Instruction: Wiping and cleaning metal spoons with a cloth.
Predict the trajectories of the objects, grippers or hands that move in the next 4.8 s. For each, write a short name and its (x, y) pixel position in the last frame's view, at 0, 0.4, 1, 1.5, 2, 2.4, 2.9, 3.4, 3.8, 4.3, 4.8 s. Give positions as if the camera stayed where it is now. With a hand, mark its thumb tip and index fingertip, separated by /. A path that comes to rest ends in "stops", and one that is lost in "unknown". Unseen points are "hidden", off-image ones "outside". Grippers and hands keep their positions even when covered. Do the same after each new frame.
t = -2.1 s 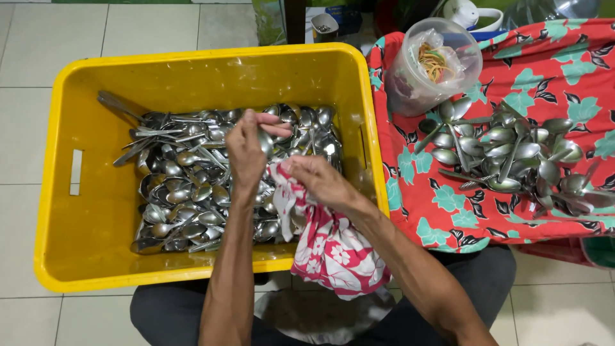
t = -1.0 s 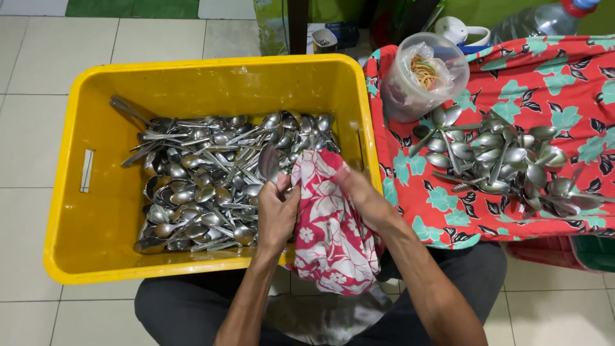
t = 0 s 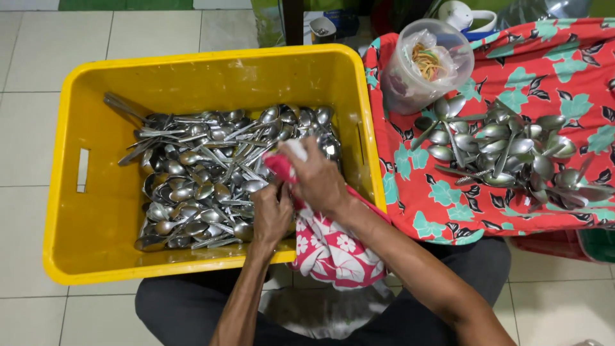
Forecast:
pink and white floral cloth: (332, 235) (328, 228) (333, 237) (333, 243) (337, 249) (333, 252) (331, 253) (328, 260) (328, 254) (333, 253) (332, 219)
metal spoon: (282, 178) (281, 173) (292, 158) (282, 175) (251, 171) (322, 125) hidden hidden hidden hidden hidden
left hand: (289, 185)/(294, 195) (276, 184)/(279, 175) (295, 179)/(283, 163) (275, 155)/(294, 154) (241, 163)/(249, 159) (276, 103)/(294, 89) (295, 136)/(294, 134) (304, 157)/(296, 152) (286, 144)/(278, 152) (280, 141)/(275, 134) (249, 176)/(254, 175)
right hand: (286, 170)/(281, 146) (307, 154)/(309, 139) (281, 163)/(297, 182) (279, 189)/(283, 197) (277, 204)/(284, 197) (286, 209)/(291, 206) (289, 214)/(295, 211) (286, 217)/(294, 223) (289, 219)/(294, 215) (279, 197)/(289, 210) (332, 139)/(321, 141)

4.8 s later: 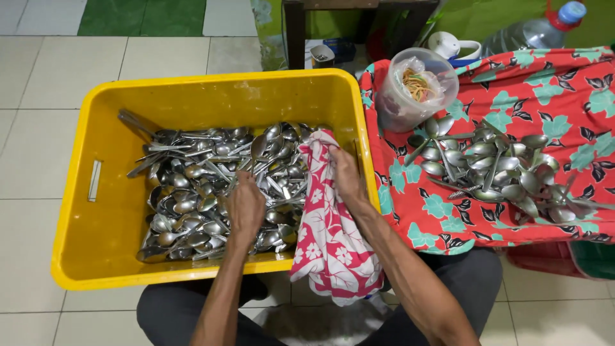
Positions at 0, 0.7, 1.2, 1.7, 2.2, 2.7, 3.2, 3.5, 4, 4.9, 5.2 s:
pink and white floral cloth: (332, 226) (331, 235) (328, 241) (331, 225) (332, 239) (329, 230) (329, 239) (332, 246) (329, 234) (328, 220) (330, 223)
metal spoon: (253, 161) (284, 173) (286, 179) (286, 165) (289, 177) (288, 168) (289, 175) (285, 162) (289, 149) (277, 143) (279, 140)
left hand: (252, 185)/(258, 184) (280, 181)/(282, 190) (281, 187)/(284, 197) (288, 188)/(283, 197) (278, 183)/(283, 204) (277, 183)/(275, 205) (281, 182)/(283, 203) (269, 183)/(279, 195) (281, 179)/(283, 188) (282, 173)/(293, 182) (285, 177)/(295, 185)
right hand: (331, 149)/(322, 152) (304, 153)/(302, 152) (293, 165)/(293, 163) (332, 141)/(331, 136) (294, 161)/(284, 159) (305, 145)/(297, 138) (293, 156)/(284, 147) (287, 180)/(275, 178) (305, 163)/(304, 156) (327, 147)/(328, 152) (333, 172)/(322, 170)

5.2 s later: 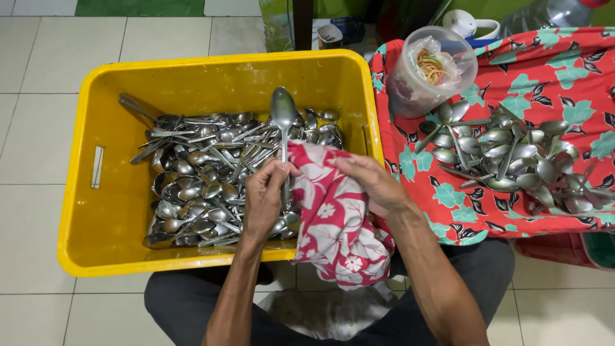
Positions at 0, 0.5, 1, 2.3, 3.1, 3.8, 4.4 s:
pink and white floral cloth: (336, 216) (335, 215) (336, 220) (331, 244) (342, 235) (341, 239) (326, 242)
metal spoon: (284, 130) (308, 141) (311, 139) (268, 157) (316, 95) (257, 117) (259, 127)
left hand: (290, 169)/(301, 178) (302, 179)/(313, 186) (328, 190)/(326, 206) (234, 121)/(267, 132) (275, 145)/(308, 135) (302, 218)/(298, 220) (268, 135)/(289, 130)
right hand: (340, 164)/(328, 161) (347, 148)/(332, 140) (315, 155)/(313, 146) (289, 180)/(288, 202) (317, 146)/(311, 157) (279, 154)/(284, 160) (287, 163)/(290, 176)

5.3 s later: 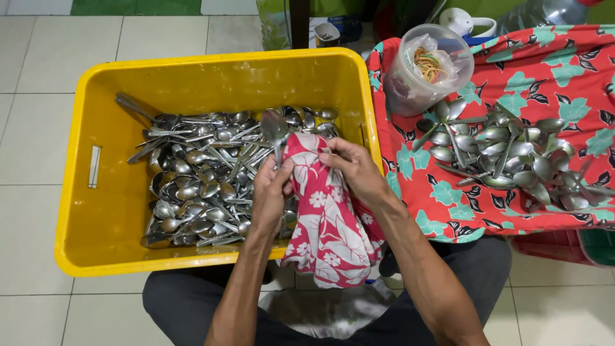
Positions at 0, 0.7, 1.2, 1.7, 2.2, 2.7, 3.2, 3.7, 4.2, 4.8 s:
pink and white floral cloth: (329, 213) (329, 223) (329, 224) (332, 233) (331, 232) (333, 226) (325, 230) (315, 237) (310, 243) (308, 247)
metal spoon: (277, 144) (291, 167) (291, 170) (288, 159) (293, 171) (299, 155) (284, 174) (271, 160) (245, 164) (335, 159)
left hand: (290, 160)/(293, 161) (288, 177)/(300, 187) (283, 181)/(294, 197) (281, 188)/(295, 184) (293, 183)/(298, 186) (295, 183)/(296, 167) (265, 139)/(283, 133) (255, 130)/(268, 135) (236, 144)/(245, 141) (422, 92)/(397, 36)
right hand: (319, 160)/(317, 153) (300, 153)/(291, 138) (306, 152)/(304, 146) (289, 170)/(279, 162) (297, 155)/(295, 153) (296, 154)/(303, 164) (307, 148)/(305, 152) (280, 181)/(281, 158) (269, 201)/(273, 206) (283, 212)/(270, 200)

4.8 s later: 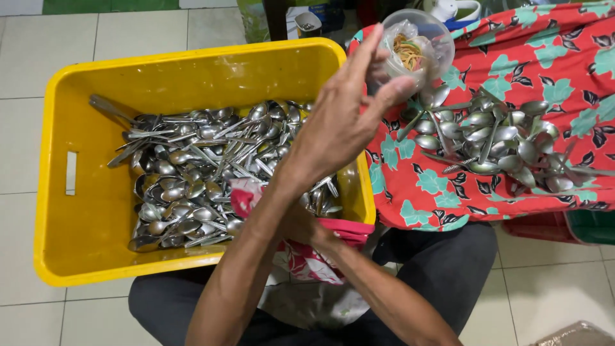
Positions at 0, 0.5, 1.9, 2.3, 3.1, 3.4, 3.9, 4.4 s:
pink and white floral cloth: (303, 245) (343, 263) (391, 302) (287, 316) (378, 180) (343, 189) (337, 193) (330, 194)
metal spoon: (323, 156) (460, 143) (460, 143) (460, 143) hidden hidden hidden hidden
left hand: (404, 85)/(378, 29) (332, 281)/(331, 280) unknown
right hand: (276, 211)/(263, 200) (376, 227)/(386, 245) outside/(606, 290) outside/(337, 345) (387, 136)/(382, 120) (334, 108)/(332, 128) (318, 126)/(315, 117) (306, 118)/(302, 127)

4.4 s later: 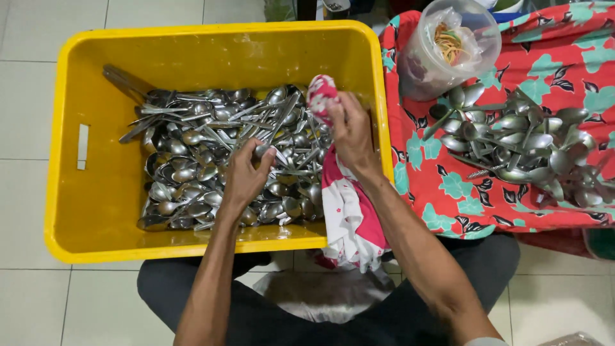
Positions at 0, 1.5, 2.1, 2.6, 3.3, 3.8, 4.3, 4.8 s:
pink and white floral cloth: (348, 187) (351, 191) (353, 200) (353, 202) (354, 221) (349, 205) (357, 196) (354, 197)
metal spoon: (276, 130) (298, 139) (286, 142) (281, 140) (266, 162) (313, 75) (359, 60) (328, 67)
left hand: (274, 155)/(273, 157) (281, 161)/(269, 145) (263, 150)/(272, 159) (264, 151)/(269, 161) (259, 160)/(259, 168) (262, 127)/(243, 116) (330, 184)/(335, 176) (328, 170)/(320, 152)
right hand: (329, 105)/(323, 113) (336, 106)/(335, 108) (305, 122)/(304, 112) (311, 122)/(310, 106) (282, 153)/(271, 147) (301, 116)/(299, 125) (342, 87)/(332, 98) (321, 98)/(318, 110)

